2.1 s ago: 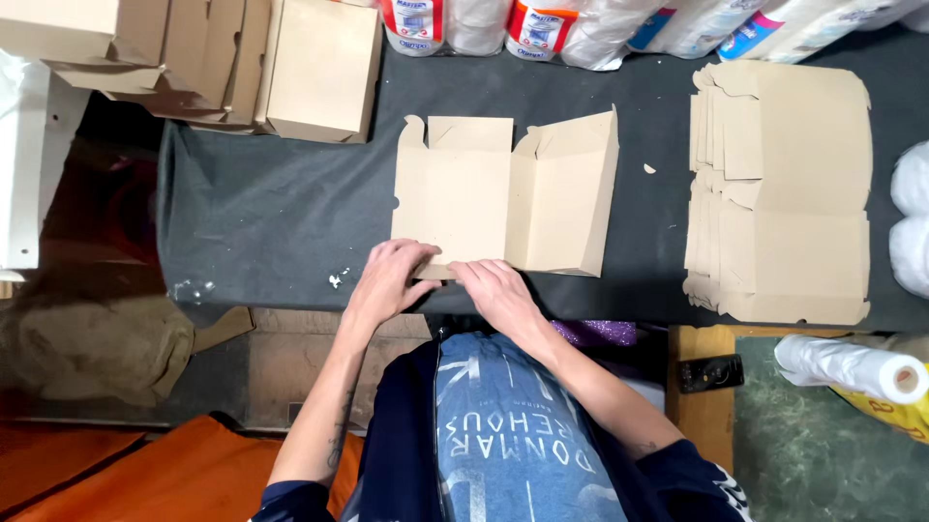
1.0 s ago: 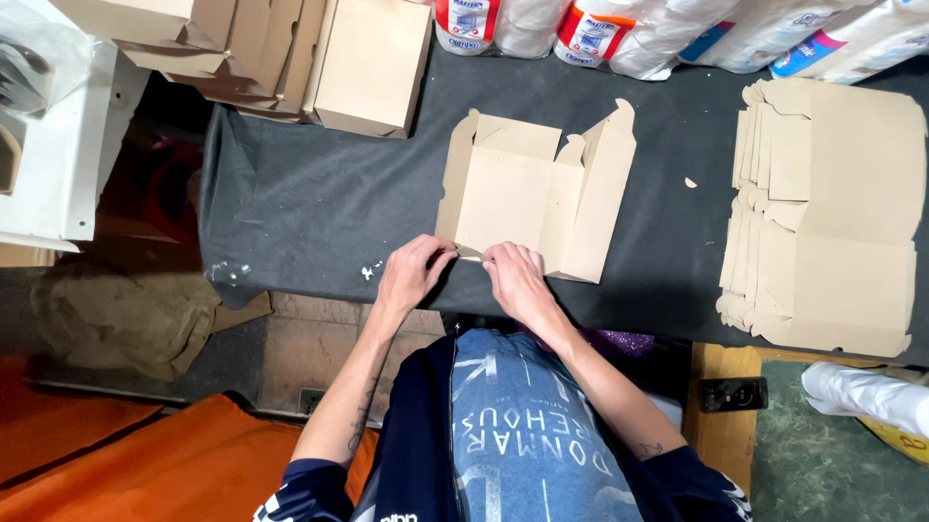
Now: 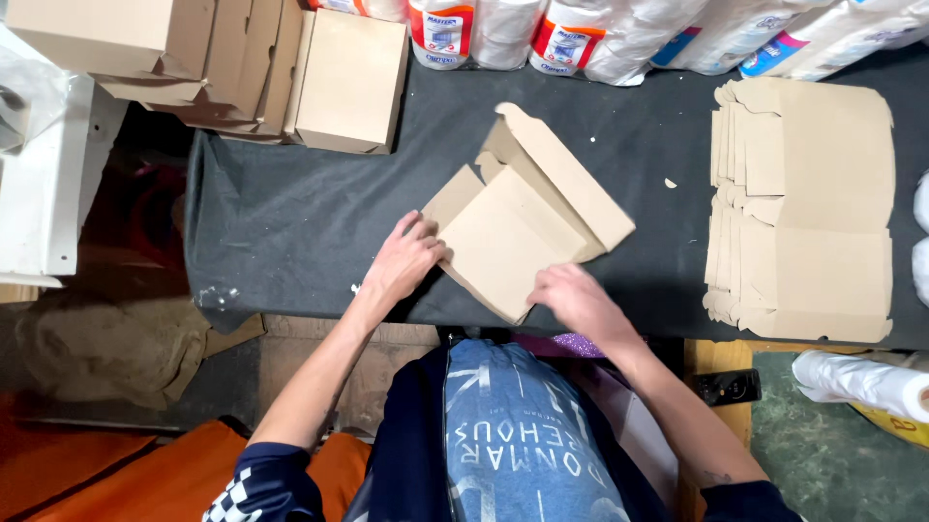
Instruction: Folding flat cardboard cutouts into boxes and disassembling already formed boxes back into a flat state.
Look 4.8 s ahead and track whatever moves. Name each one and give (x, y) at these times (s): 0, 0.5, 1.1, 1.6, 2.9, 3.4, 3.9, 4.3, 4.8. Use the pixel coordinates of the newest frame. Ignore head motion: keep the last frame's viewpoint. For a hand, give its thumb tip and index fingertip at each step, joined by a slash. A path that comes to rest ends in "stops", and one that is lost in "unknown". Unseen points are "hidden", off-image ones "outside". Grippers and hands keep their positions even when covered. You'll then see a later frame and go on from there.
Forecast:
brown cardboard folding box: (525, 218) (527, 193) (545, 185) (542, 183) (552, 193) (551, 206) (554, 211) (549, 203) (547, 198)
left hand: (426, 265)/(441, 256) (529, 325)/(530, 289) (553, 259)/(539, 268) (549, 261)/(545, 263) (495, 257)/(500, 251) (505, 252)/(503, 256) (505, 249)/(501, 253) (507, 260)/(510, 261) (476, 291)/(492, 257)
right hand: (541, 296)/(533, 308) (548, 306)/(542, 267) (567, 283)/(572, 285) (559, 274)/(565, 278) (532, 275)/(530, 260) (550, 272)/(553, 277) (545, 279)/(544, 280) (530, 268)/(541, 271) (530, 265)/(538, 262)

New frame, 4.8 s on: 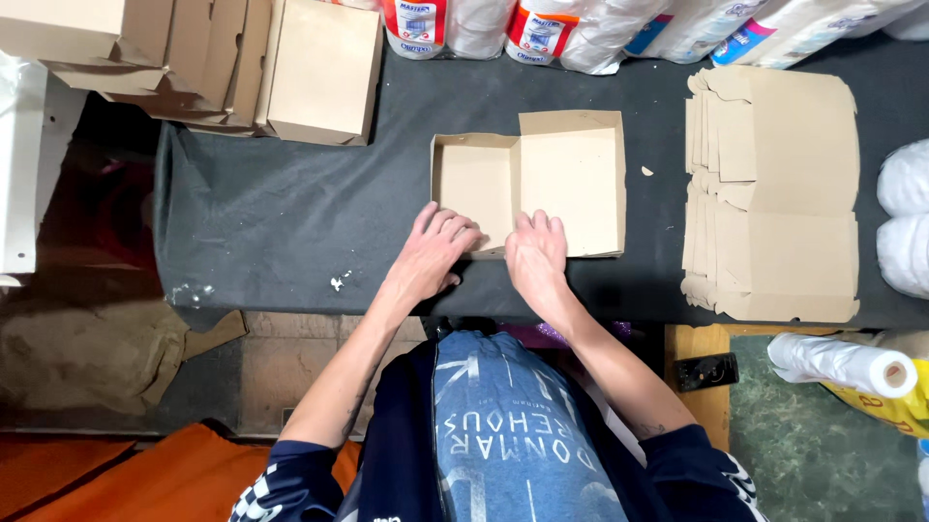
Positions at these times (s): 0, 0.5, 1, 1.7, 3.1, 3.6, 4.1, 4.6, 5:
brown cardboard folding box: (525, 186) (515, 186) (516, 185) (522, 187) (476, 193) (471, 223) (310, 81) (314, 54) (325, 58)
left hand: (457, 280)/(472, 246) (434, 271)/(423, 263) (436, 258)/(430, 258) (457, 263)/(432, 241) (428, 202)/(408, 168) (443, 179)/(416, 179) (322, 124)/(315, 148) (305, 113)/(305, 152) (394, 197)/(376, 202)
right hand: (511, 254)/(519, 251) (457, 284)/(453, 257) (473, 256)/(467, 248) (488, 299)/(478, 298) (462, 271)/(504, 191) (508, 272)/(533, 243) (547, 277)/(554, 262) (730, 299)/(758, 313) (778, 298)/(789, 323)

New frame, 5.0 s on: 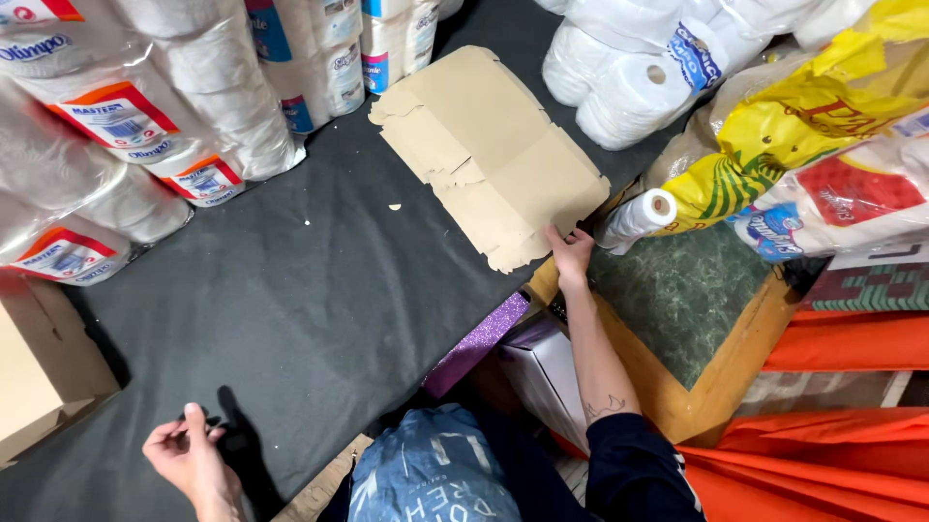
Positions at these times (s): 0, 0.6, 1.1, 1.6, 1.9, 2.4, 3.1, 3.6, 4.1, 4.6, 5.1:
brown cardboard folding box: (493, 154) (493, 153) (487, 152) (492, 148) (503, 132) (306, 289) (286, 336) (278, 344) (274, 341) (267, 339) (263, 333)
left hand: (184, 411)/(169, 431) (239, 400)/(228, 407) (245, 407)/(237, 413) (250, 406)/(243, 412) (242, 411)/(237, 420) (278, 407)/(194, 407) (381, 382)/(381, 370) (385, 356)/(385, 361) (301, 435)/(295, 411) (261, 425)/(269, 421) (276, 463)/(243, 430)
right hand: (549, 225)/(574, 231) (533, 209)/(583, 227) (514, 218)/(560, 224) (524, 211)/(565, 214) (548, 171)/(576, 172) (424, 339)/(397, 362) (438, 321)/(424, 328) (403, 346)/(398, 336) (384, 376)/(367, 369) (312, 395)/(325, 388) (312, 384)/(314, 380)

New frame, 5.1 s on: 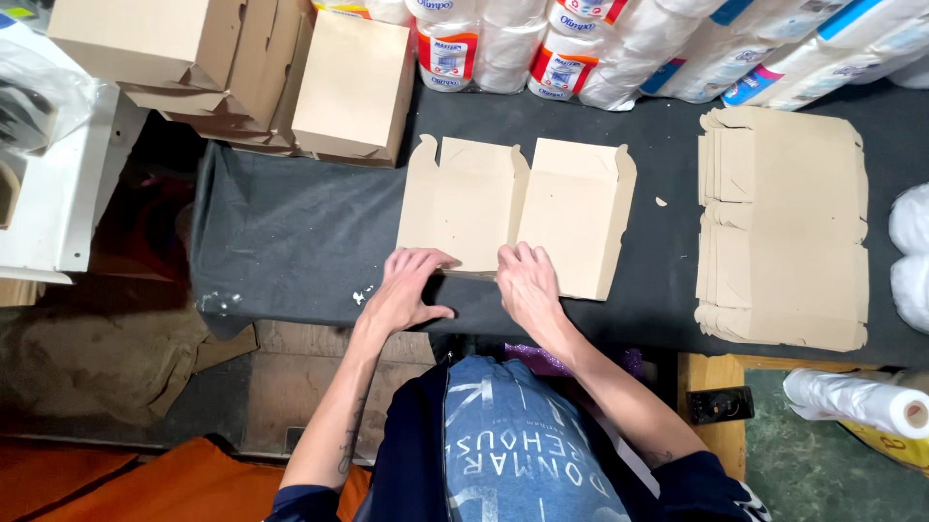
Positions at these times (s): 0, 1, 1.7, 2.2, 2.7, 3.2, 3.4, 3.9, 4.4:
brown cardboard folding box: (517, 215) (525, 204) (535, 195) (511, 188) (490, 206) (484, 208) (483, 206) (481, 205) (485, 199)
left hand: (454, 307)/(453, 266) (439, 283)/(441, 282) (451, 291)/(453, 267) (457, 287)/(460, 279) (485, 316)/(504, 288) (492, 317)/(478, 281) (478, 307)/(475, 287) (500, 260)/(483, 256) (511, 278)/(507, 282)
right hand: (504, 279)/(509, 277) (483, 278)/(481, 262) (493, 283)/(483, 278) (566, 258)/(560, 242) (541, 329)/(545, 311) (544, 307)/(560, 310) (548, 305)/(565, 310) (548, 322)/(558, 318) (542, 299)/(552, 302)

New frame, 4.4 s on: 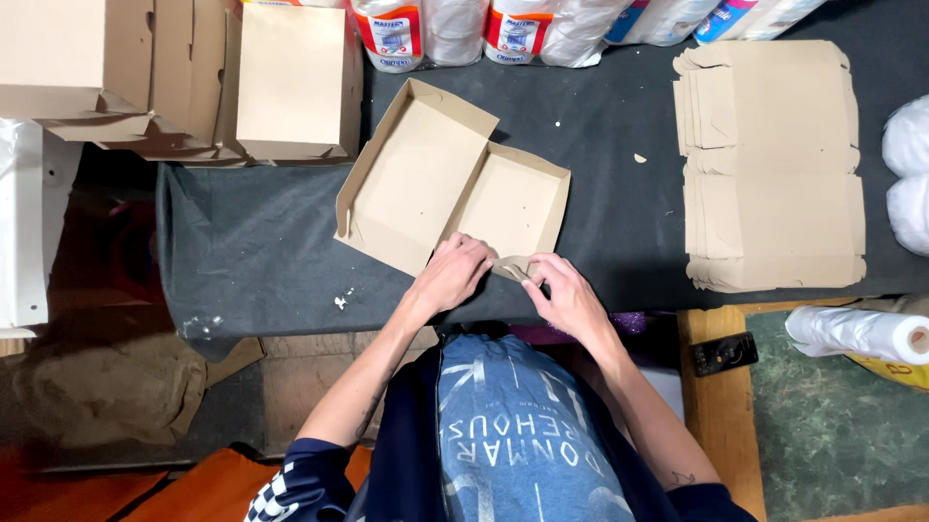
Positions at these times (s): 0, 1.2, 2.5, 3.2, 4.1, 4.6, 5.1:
brown cardboard folding box: (453, 186) (455, 187) (491, 211) (490, 207) (493, 203) (473, 201) (460, 212)
left hand: (492, 264)/(488, 268) (442, 289)/(456, 254) (456, 322)/(454, 254) (412, 295)/(410, 297) (443, 279)/(439, 269) (427, 262)/(420, 243) (419, 267)/(421, 244)
right hand: (526, 281)/(537, 283) (520, 275)/(526, 263) (553, 268)/(556, 266) (481, 292)/(461, 277) (488, 279)/(460, 269) (477, 254)/(483, 208) (414, 265)/(411, 220)

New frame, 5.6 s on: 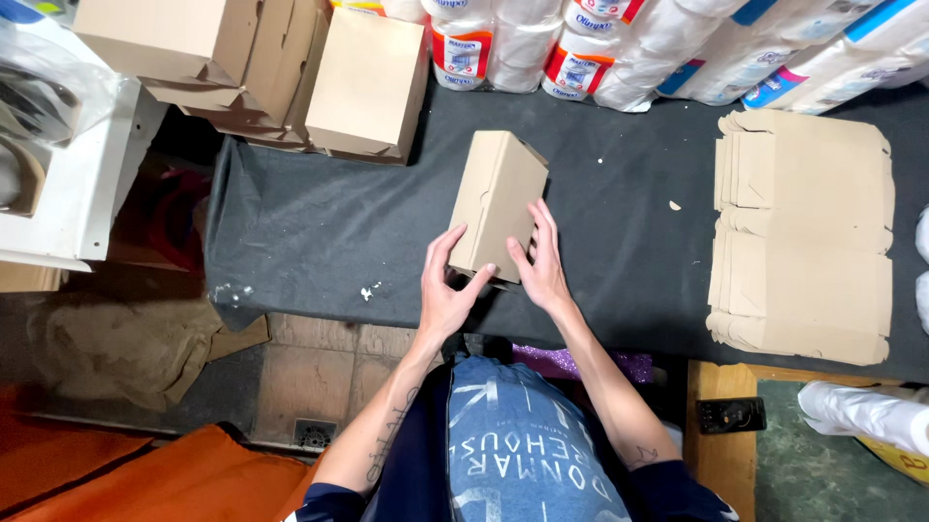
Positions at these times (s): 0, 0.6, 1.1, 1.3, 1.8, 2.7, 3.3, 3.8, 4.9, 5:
brown cardboard folding box: (498, 206) (355, 57) (345, 63) stops
brown cardboard folding box: (806, 236) (806, 236) (821, 237) (827, 236) (822, 235) (714, 206) (536, 234) (537, 238) (543, 227) (544, 225)
left hand: (488, 264)/(464, 223) (405, 142)/(402, 132) (499, 292)/(504, 287) (498, 293)/(504, 289) (497, 293)/(504, 288) (493, 273)/(479, 247) (539, 311)/(534, 307) (572, 316)/(567, 318) (488, 293)/(493, 286) (489, 286)/(489, 281)
right hand: (509, 241)/(533, 206) (608, 301)/(610, 286) (775, 329)/(827, 356) (775, 326)/(826, 351) (777, 319)/(830, 358) (690, 308)/(725, 337) (646, 300)/(631, 297) (620, 358)/(614, 351) (547, 323)/(546, 299) (537, 311)/(537, 291)

